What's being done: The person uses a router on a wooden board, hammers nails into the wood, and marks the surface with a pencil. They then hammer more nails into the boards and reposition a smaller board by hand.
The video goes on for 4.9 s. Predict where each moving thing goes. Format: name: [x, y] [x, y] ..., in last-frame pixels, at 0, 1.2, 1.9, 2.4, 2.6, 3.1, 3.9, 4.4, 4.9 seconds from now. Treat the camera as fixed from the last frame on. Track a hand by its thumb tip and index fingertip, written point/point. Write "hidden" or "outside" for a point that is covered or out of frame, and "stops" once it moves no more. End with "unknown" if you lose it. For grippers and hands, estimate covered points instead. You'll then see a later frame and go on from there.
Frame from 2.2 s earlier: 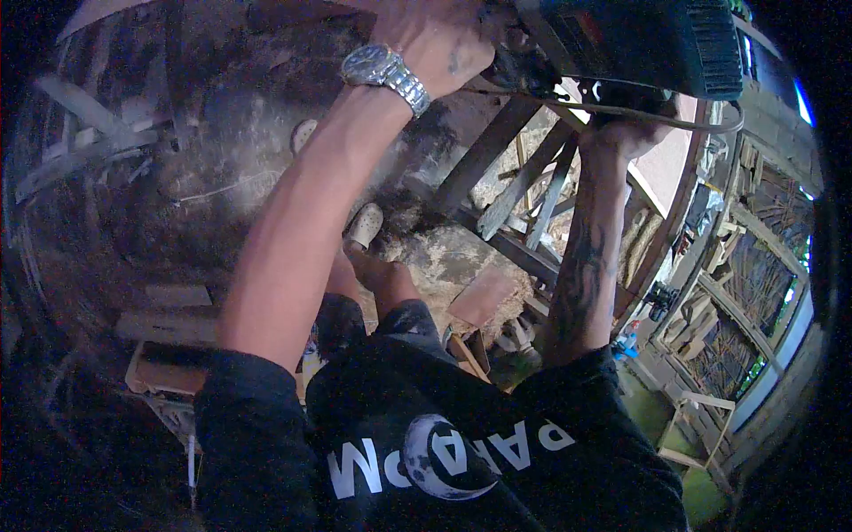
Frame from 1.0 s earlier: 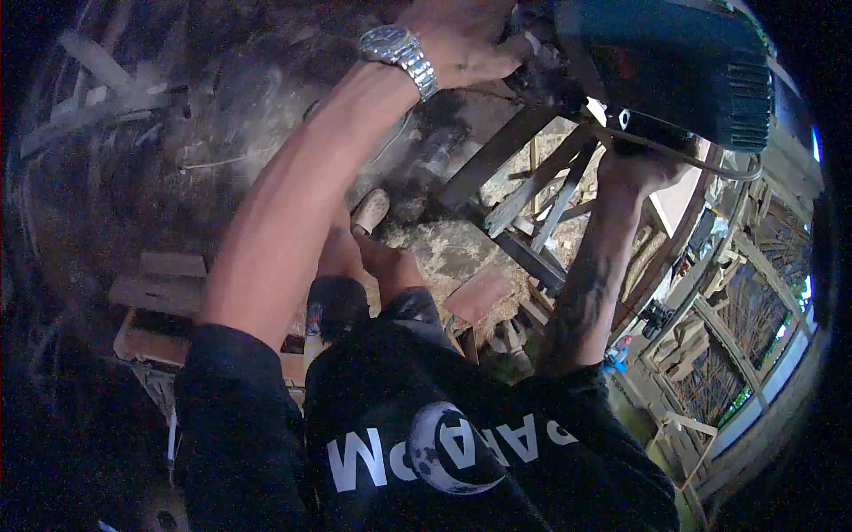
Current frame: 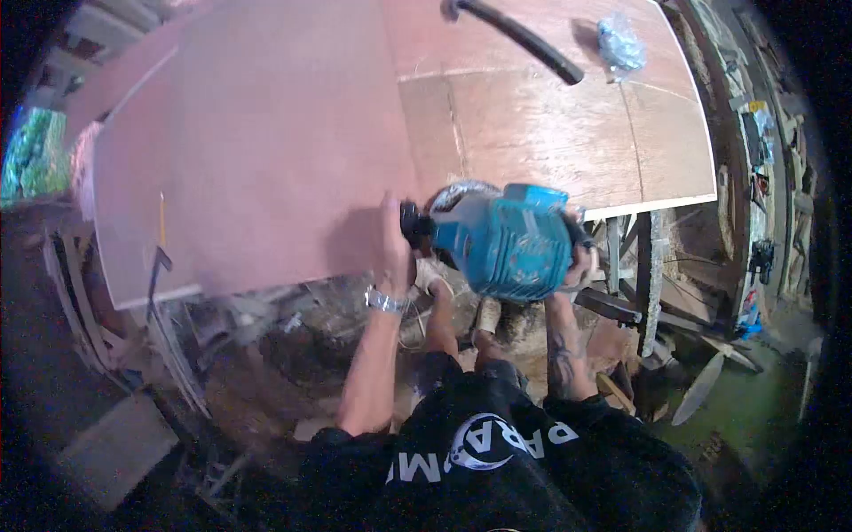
teal electric router: [503, 242] [684, 150] stops
clear plastic bag of nails: [619, 45] [619, 45] [613, 37] [597, 109] [600, 138] [573, 159] [597, 155] [603, 143] [615, 122]
left hand: [383, 195]/[414, 211] [672, 101]/[659, 100] [628, 54]/[623, 46] [626, 121]/[617, 123] [605, 162]/[598, 165] [613, 208]/[608, 205] [479, 112]/[442, 80] [441, 95]/[428, 72] [441, 112]/[431, 80]
right hand: [591, 228]/[565, 212] [701, 154]/[695, 153] [730, 178]/[725, 179] [621, 110]/[612, 107] [640, 106]/[630, 101] [585, 164]/[586, 163] [612, 149]/[612, 145] [633, 121]/[630, 119] [539, 96]/[539, 94]

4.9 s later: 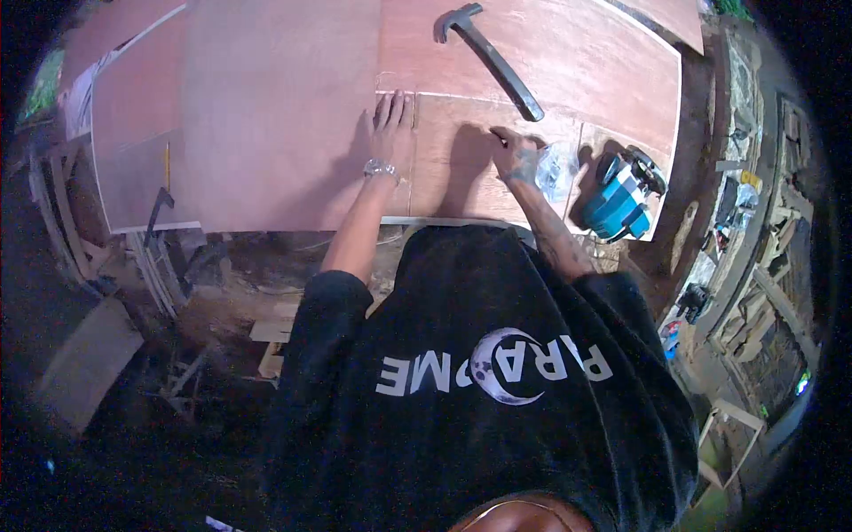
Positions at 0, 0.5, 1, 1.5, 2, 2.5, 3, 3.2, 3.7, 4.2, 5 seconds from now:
claw hammer: [490, 59] [490, 59] [490, 59] [482, 49] [511, 90] [540, 194] [528, 189] [521, 179] [497, 128] [458, 109] [452, 105]
small steel nail: hidden hidden [478, 131] hidden hidden hidden hidden [404, 97] stops
left hand: [410, 125]/[409, 97] [424, 124]/[423, 105] [457, 145]/[463, 128] [401, 116]/[402, 108] [404, 103]/[406, 93] [382, 113]/[379, 105] [397, 96]/[399, 91] [398, 100]/[401, 94] stops
right hand: [491, 135]/[494, 130] [484, 127]/[487, 124] [485, 139]/[489, 134] [494, 78]/[505, 65] [503, 102]/[494, 110] [508, 228]/[509, 217] [497, 209]/[514, 205] [492, 197]/[504, 198] [472, 159]/[478, 152] [452, 144]/[454, 126] [453, 138]/[456, 130]

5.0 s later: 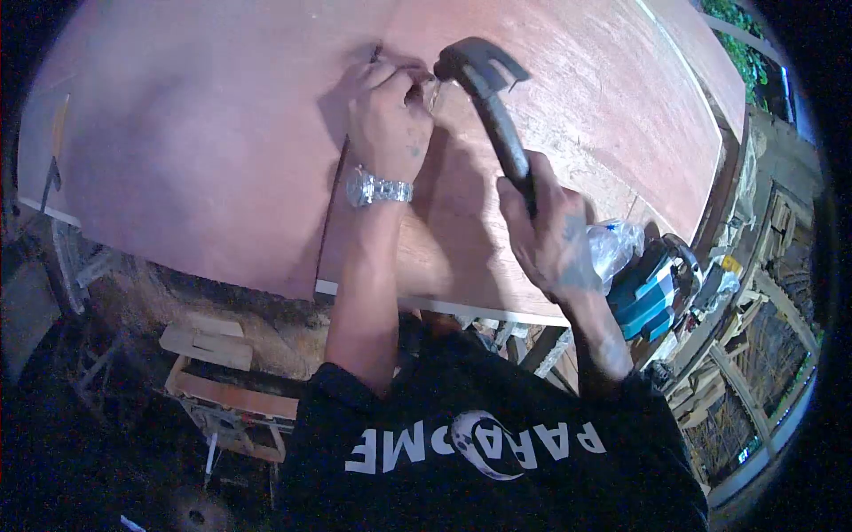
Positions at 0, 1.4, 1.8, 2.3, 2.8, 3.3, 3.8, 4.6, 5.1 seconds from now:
claw hammer: [495, 120] [483, 127] [492, 112] [511, 129] [590, 264] [554, 299] [568, 281] [510, 142] [547, 130]
left hand: [423, 84]/[422, 73] [417, 73]/[415, 57] [399, 68]/[401, 45] [402, 75]/[404, 55] [479, 129]/[455, 72] [529, 103]/[514, 81] [464, 151]/[458, 127] [455, 159]/[450, 127] [372, 214]/[365, 214]
right hand: [509, 183]/[516, 168] [496, 182]/[504, 172] [501, 173]/[508, 166] [498, 185]/[508, 175] [564, 296]/[562, 289] [542, 328]/[540, 322] [551, 313]/[549, 303] [510, 180]/[524, 159] [522, 165]/[527, 146]

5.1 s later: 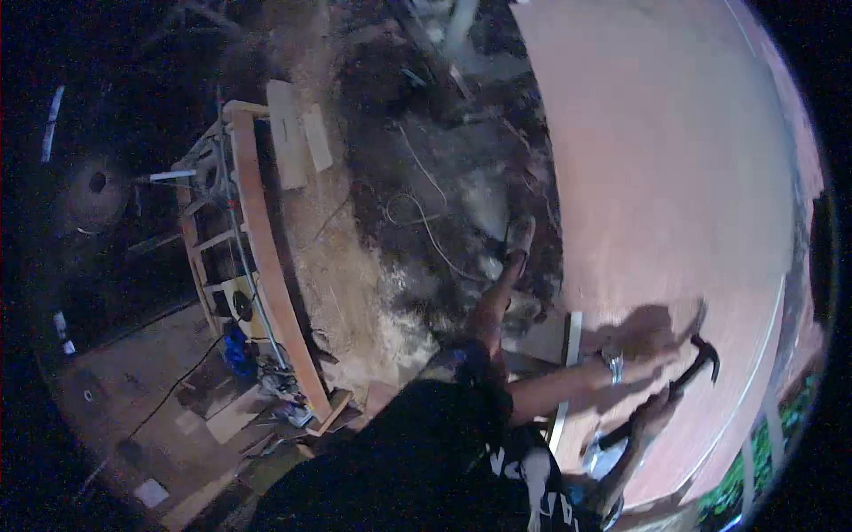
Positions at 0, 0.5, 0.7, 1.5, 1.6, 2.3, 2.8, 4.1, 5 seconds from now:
claw hammer: [676, 388] [662, 396] [625, 414] [617, 419] [617, 419] [617, 417] [619, 417] [661, 473] [654, 390]
small steel nail: hidden [626, 319] [651, 324] [660, 327] [664, 327] [650, 334] [647, 336] [650, 331] hidden
left hand: [676, 355]/[662, 344] [621, 324]/[625, 323] [652, 322]/[661, 323] [661, 324]/[667, 330] [665, 322]/[671, 329] [654, 332]/[655, 334] [650, 332]/[656, 334] [651, 325]/[661, 328] [655, 318]/[663, 309]
right hand: [666, 390]/[667, 384] [649, 401]/[646, 401] [612, 421]/[616, 418] [602, 426]/[614, 419] [602, 427]/[613, 419] [601, 426]/[614, 418] [604, 425]/[611, 418] [630, 428]/[639, 422] [636, 407]/[647, 400]

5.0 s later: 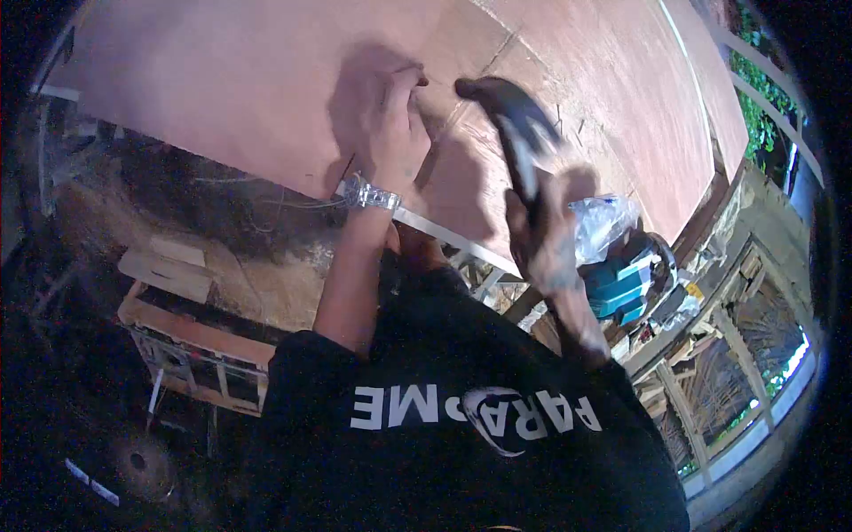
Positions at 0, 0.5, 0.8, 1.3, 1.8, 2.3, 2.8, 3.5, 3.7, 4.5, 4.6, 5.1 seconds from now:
claw hammer: [519, 153] [572, 221] [529, 265] [519, 285] [447, 306] [437, 299] [465, 281] [480, 189] [530, 261] [523, 349] [462, 186] [503, 206]
small steel nail: [556, 119] [556, 119] [556, 119] [557, 110] [529, 104] [491, 99] [469, 122] [469, 123] [468, 124] [468, 126] hidden hidden
left hand: [417, 88]/[414, 70] [449, 108]/[445, 77] [542, 123]/[558, 110] [561, 112]/[568, 101] [508, 98]/[526, 94] [481, 104]/[496, 101] [467, 112]/[476, 117] [445, 105]/[478, 110] [458, 107]/[480, 114] [479, 113]/[497, 107] [472, 109]/[489, 102] [457, 88]/[486, 96]
right hand: [516, 195]/[525, 173] [528, 246]/[541, 228] [518, 282]/[526, 268] [502, 299]/[501, 293] [419, 319]/[418, 314] [404, 314]/[405, 306] [430, 293]/[430, 281] [450, 229]/[465, 217] [474, 254]/[489, 239] [467, 286]/[484, 268] [443, 217]/[458, 215] [468, 225]/[482, 223]

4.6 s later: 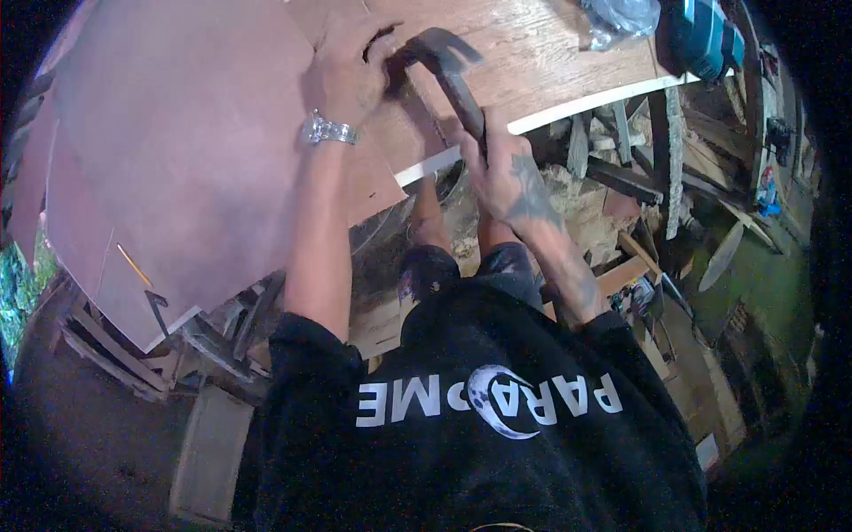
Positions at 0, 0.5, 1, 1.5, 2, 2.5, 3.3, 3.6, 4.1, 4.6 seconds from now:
claw hammer: [455, 90] [493, 69] [507, 74] [562, 128] [566, 126] [569, 118] [573, 123] [547, 139] [493, 160] [612, 157]
small steel nail: hidden hidden hidden hidden hidden [398, 146] [427, 137] [425, 137] [432, 138] hidden
left hand: [392, 38]/[395, 19] [363, 43]/[381, 22] [377, 48]/[386, 19] outside [407, 47]/[401, 37] [387, 164]/[396, 141] [420, 151]/[412, 143] [417, 150]/[412, 141] [407, 151]/[404, 139] [413, 153]/[413, 143]
right hand: [470, 127]/[484, 111] [486, 115]/[498, 100] [487, 111]/[502, 91] [552, 159]/[560, 149] [560, 156]/[564, 147] [569, 154]/[573, 144] [571, 152]/[576, 141] [555, 182]/[556, 164] [523, 203]/[521, 172] [559, 232]/[561, 200]

